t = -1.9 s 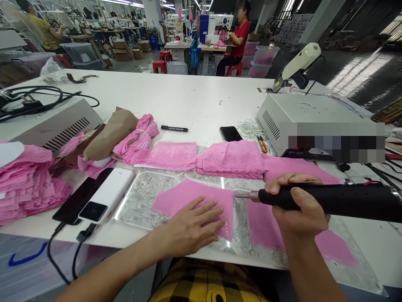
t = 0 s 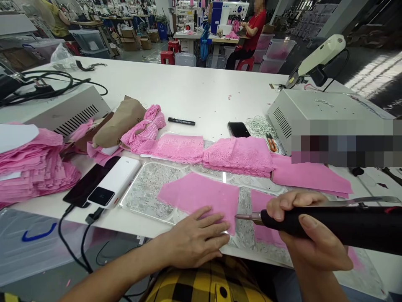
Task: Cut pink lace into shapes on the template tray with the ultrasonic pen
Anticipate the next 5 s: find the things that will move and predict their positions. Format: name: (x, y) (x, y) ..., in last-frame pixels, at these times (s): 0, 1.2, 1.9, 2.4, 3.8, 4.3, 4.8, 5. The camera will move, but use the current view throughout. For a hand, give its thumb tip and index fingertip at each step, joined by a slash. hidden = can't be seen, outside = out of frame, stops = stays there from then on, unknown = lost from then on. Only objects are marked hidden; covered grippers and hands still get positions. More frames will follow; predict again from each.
black ultrasonic cutting pen: (327, 222) (287, 187) (268, 175) (261, 175) (213, 171) (203, 173) (188, 177) (191, 176)
left hand: (221, 255)/(229, 239) (184, 214)/(187, 197) (176, 214)/(180, 199) (176, 216)/(179, 199) (165, 219)/(167, 201) (163, 222)/(165, 204) (161, 224)/(162, 210) (156, 222)/(160, 208)
right hand: (301, 215)/(297, 205) (260, 179)/(263, 173) (240, 169)/(244, 163) (235, 169)/(240, 165) (192, 168)/(197, 163) (185, 170)/(190, 164) (170, 176)/(175, 171) (172, 175)/(176, 169)

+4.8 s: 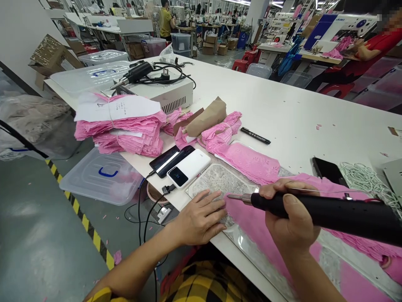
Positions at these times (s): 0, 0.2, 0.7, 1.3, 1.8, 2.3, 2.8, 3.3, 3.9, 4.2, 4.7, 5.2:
left hand: (224, 226)/(227, 213) (224, 223)/(229, 211) (231, 216)/(247, 216) outside outside outside outside outside outside outside outside outside
right hand: (283, 195)/(288, 191) (285, 194)/(288, 190) outside outside unknown

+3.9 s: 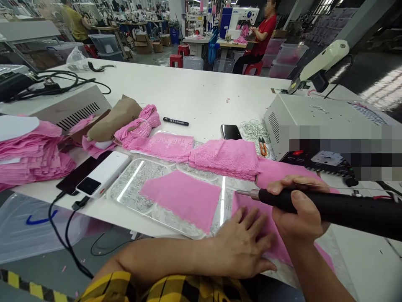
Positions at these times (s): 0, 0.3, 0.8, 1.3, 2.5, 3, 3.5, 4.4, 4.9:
black ultrasonic cutting pen: (327, 207) (324, 206) (338, 208) outside outside outside outside outside hidden
left hand: (279, 271)/(275, 231) (279, 270)/(275, 231) (277, 270)/(276, 232) (275, 265)/(274, 230) (273, 261)/(278, 230) (268, 255)/(279, 229) (267, 251)/(279, 229) stops
right hand: (293, 194)/(297, 185) (291, 192)/(295, 185) (308, 193)/(314, 187) outside outside outside outside outside outside

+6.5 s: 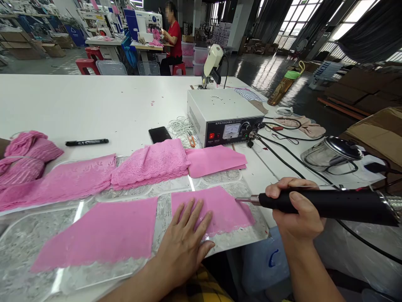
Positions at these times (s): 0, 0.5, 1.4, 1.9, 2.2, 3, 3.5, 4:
black ultrasonic cutting pen: (320, 203) (307, 197) (276, 187) (256, 184) (253, 183) (232, 185) (225, 188) (225, 187)
left hand: (211, 241)/(213, 213) (214, 244)/(213, 213) (215, 248)/(211, 215) (217, 249)/(211, 215) (217, 249)/(210, 216) (217, 249)/(210, 216) (218, 253)/(210, 217) (218, 252)/(209, 218)
right hand: (292, 194)/(292, 187) (286, 192)/(287, 184) (260, 184)/(263, 177) (241, 182)/(243, 174) (238, 180)/(240, 177) (215, 182)/(219, 177) (216, 185)/(218, 178) (214, 183)/(215, 180)

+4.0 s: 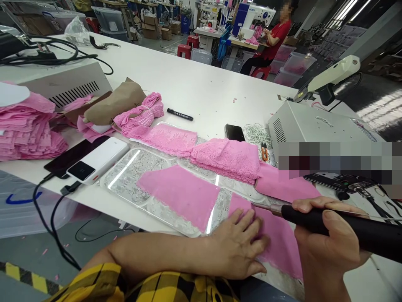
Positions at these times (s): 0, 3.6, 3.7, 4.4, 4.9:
black ultrasonic cutting pen: (342, 228) outside outside hidden hidden
pink lace-backed fabric panel: (182, 194) (182, 194) (186, 199) (183, 198) (179, 160)
pink lace-backed fabric panel: (271, 236) (190, 202) (183, 203) (175, 200) (171, 161)
left hand: (268, 274)/(268, 236) (171, 172)/(165, 174) (162, 178)/(156, 180) (141, 196)/(150, 190) (146, 134)/(148, 139)

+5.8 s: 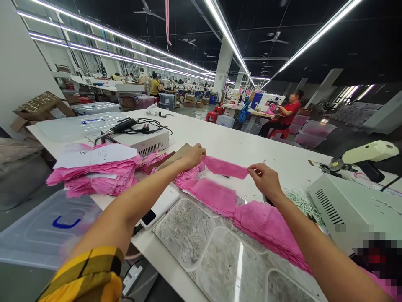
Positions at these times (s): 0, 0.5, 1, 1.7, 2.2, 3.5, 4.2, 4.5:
pink lace-backed fabric panel: (225, 168) (212, 194) (214, 191) stops
pink lace-backed fabric panel: (225, 168) (212, 194) (214, 191) stops
sheer pink lace piece: hidden hidden (269, 221) (275, 221) (235, 265) (238, 270) stops
sheer pink lace piece: hidden hidden hidden hidden (279, 228) (276, 221) (300, 222) (389, 252)
left hand: (205, 161)/(204, 158) (189, 189)/(188, 192) (231, 216)/(231, 213) (259, 207)/(256, 211) (209, 245)/(203, 248) (246, 216)/(242, 222) (321, 253)/(287, 236) (321, 250)/(314, 245)
right hand: (247, 172)/(245, 175) (231, 212)/(229, 218) (283, 226)/(279, 224) (296, 236)/(288, 225) (276, 296)/(259, 281) (259, 226)/(255, 224) (314, 209)/(314, 209) outside

